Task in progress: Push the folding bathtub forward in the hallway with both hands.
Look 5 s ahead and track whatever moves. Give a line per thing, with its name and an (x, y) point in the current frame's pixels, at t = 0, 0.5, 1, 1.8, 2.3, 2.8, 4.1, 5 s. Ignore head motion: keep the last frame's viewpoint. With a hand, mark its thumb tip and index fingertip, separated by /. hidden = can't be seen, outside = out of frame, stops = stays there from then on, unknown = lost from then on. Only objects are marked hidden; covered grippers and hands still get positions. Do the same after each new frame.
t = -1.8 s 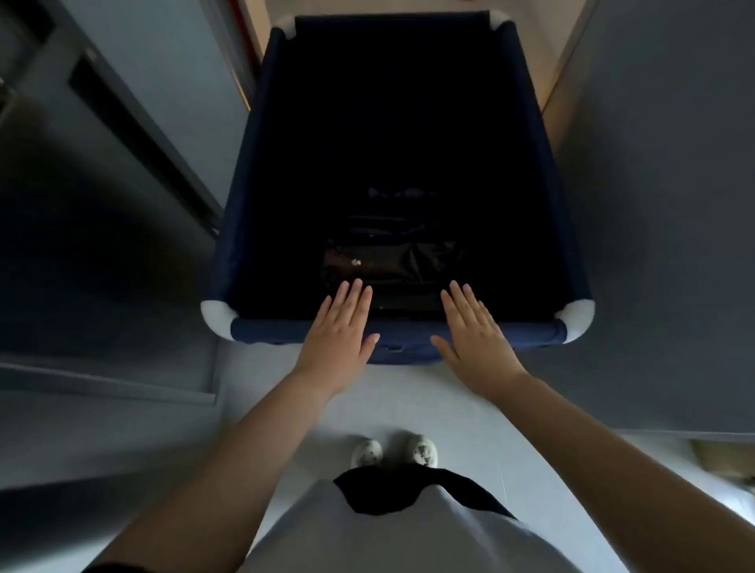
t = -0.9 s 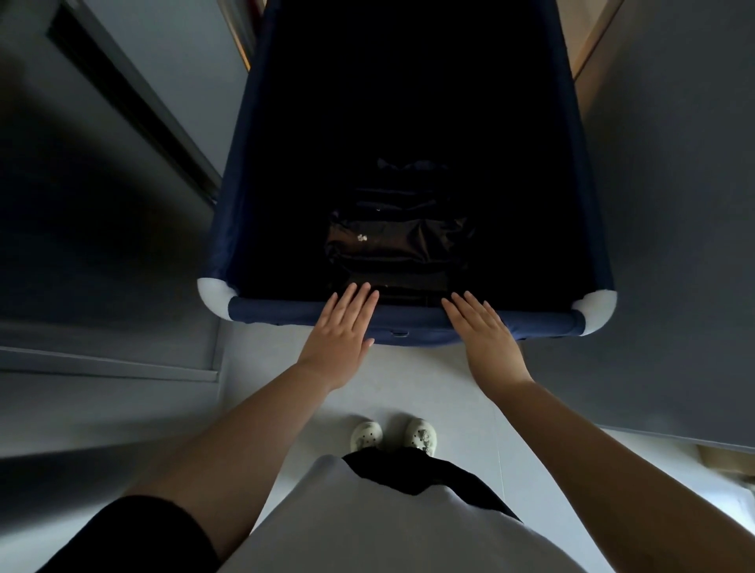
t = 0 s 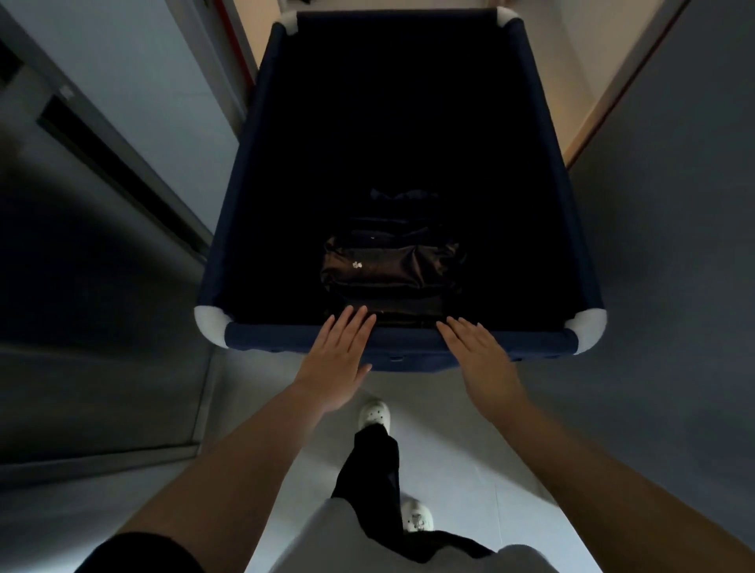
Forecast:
navy fabric folding bathtub with white corners: (399, 183) (394, 116) (407, 51) outside outside outside outside outside
left hand: (372, 357)/(369, 310) (370, 273)/(371, 230) (376, 188)/(376, 155) (389, 93)/(390, 66) (391, 53)/(399, 33) (402, 15)/outside outside outside
right hand: (471, 360)/(442, 314) (462, 278)/(435, 239) (451, 198)/(432, 162) (458, 101)/(440, 68) (465, 66)/(447, 38) (472, 19)/outside outside outside

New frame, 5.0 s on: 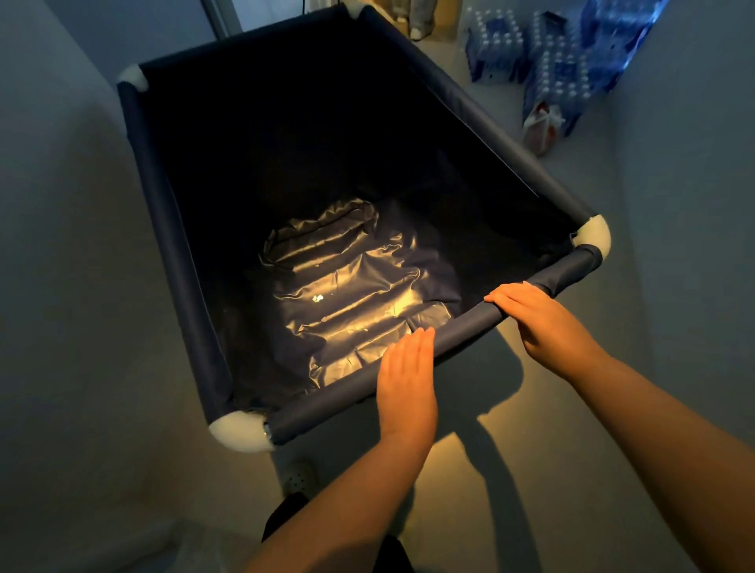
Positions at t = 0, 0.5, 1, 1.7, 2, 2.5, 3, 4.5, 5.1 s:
navy fabric folding bathtub with white corners: (340, 207) (366, 252) (380, 302) (462, 344) (480, 316) (524, 260) (559, 188) (548, 260) (541, 347)
left hand: (424, 390)/(428, 339) (454, 486)/(463, 417) (431, 550)/(454, 488) (349, 520)/(400, 492) (360, 448)/(407, 425) (408, 372)/(451, 349) (463, 309)/(505, 278) (570, 452)/(605, 402) (496, 535)/(539, 495)
right hand: (520, 321)/(486, 298) (565, 396)/(527, 363) (565, 502)/(544, 461) outside/(499, 538) (486, 533)/(498, 479) (523, 445)/(530, 394) (587, 346)/(583, 305) (700, 423)/(686, 388) (612, 551)/(654, 521)

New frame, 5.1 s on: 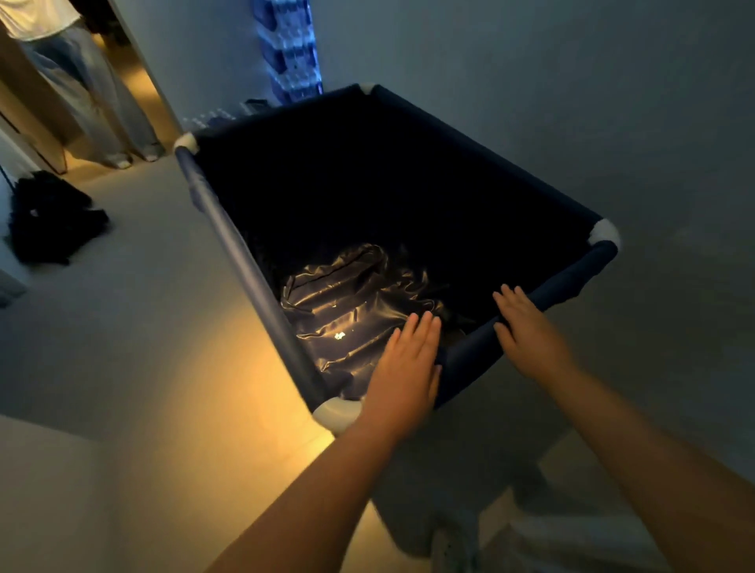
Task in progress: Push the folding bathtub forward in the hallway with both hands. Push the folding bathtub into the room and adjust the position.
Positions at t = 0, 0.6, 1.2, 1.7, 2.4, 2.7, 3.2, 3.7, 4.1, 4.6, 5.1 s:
navy fabric folding bathtub with white corners: (377, 242) (388, 267) (390, 254) (340, 220) (361, 204) (368, 196) (367, 187) (368, 164) (360, 146) (342, 134) (317, 125)
left hand: (438, 358)/(435, 310) (253, 351)/(262, 298) (277, 270)/(299, 239) (264, 273)/(292, 260) (283, 243)/(305, 248) (289, 240)/(314, 248) (293, 224)/(320, 230) (299, 199)/(327, 199) (298, 183)/(325, 180) (281, 177)/(306, 168) (262, 185)/(284, 174)
right hand: (495, 320)/(497, 288) (276, 369)/(294, 320) (283, 301)/(308, 273) (262, 359)/(294, 335) (281, 381)/(304, 358) (275, 385)/(306, 352) (280, 354)/(309, 322) (286, 307)/(312, 274) (291, 277)/(315, 240) (300, 266)/(318, 224) (310, 268)/(321, 225)

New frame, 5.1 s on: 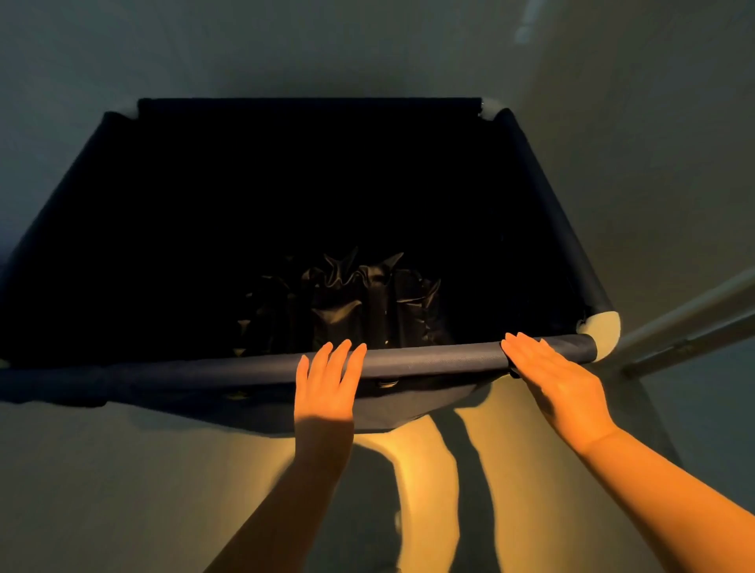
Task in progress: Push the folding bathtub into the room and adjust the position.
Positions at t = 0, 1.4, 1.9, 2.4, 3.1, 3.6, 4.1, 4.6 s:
navy fabric folding bathtub with white corners: (307, 250) (424, 244) (472, 198) (439, 197) (381, 201) (368, 216) (416, 201) (472, 185)
left hand: (325, 396)/(351, 348) (587, 349)/(608, 289) (578, 283)/(603, 244) (530, 281)/(557, 241) (438, 281)/(463, 241) (470, 294)/(483, 253) (540, 279)/(562, 232) (600, 251)/(624, 214)
right hand: (544, 390)/(508, 342) (739, 297)/(721, 265) (742, 281)/(733, 252) (705, 279)/(684, 244) (615, 276)/(592, 234) (621, 261)/(602, 227) (699, 234)/(675, 220) (751, 224)/(731, 201)

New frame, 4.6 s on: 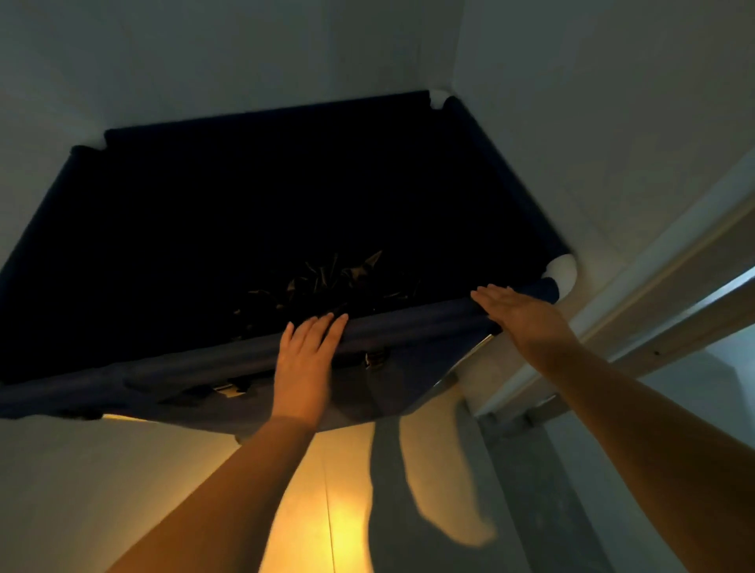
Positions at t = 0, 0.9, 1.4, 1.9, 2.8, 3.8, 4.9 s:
navy fabric folding bathtub with white corners: (281, 254) (292, 256) (347, 255) (347, 255) (347, 255) (338, 249) (341, 250)
left hand: (318, 367)/(340, 317) (304, 343)/(296, 296) outside outside outside outside outside
right hand: (498, 309)/(475, 281) (477, 313)/(467, 273) (229, 368)/(246, 301) outside outside outside (5, 420)/(14, 366)

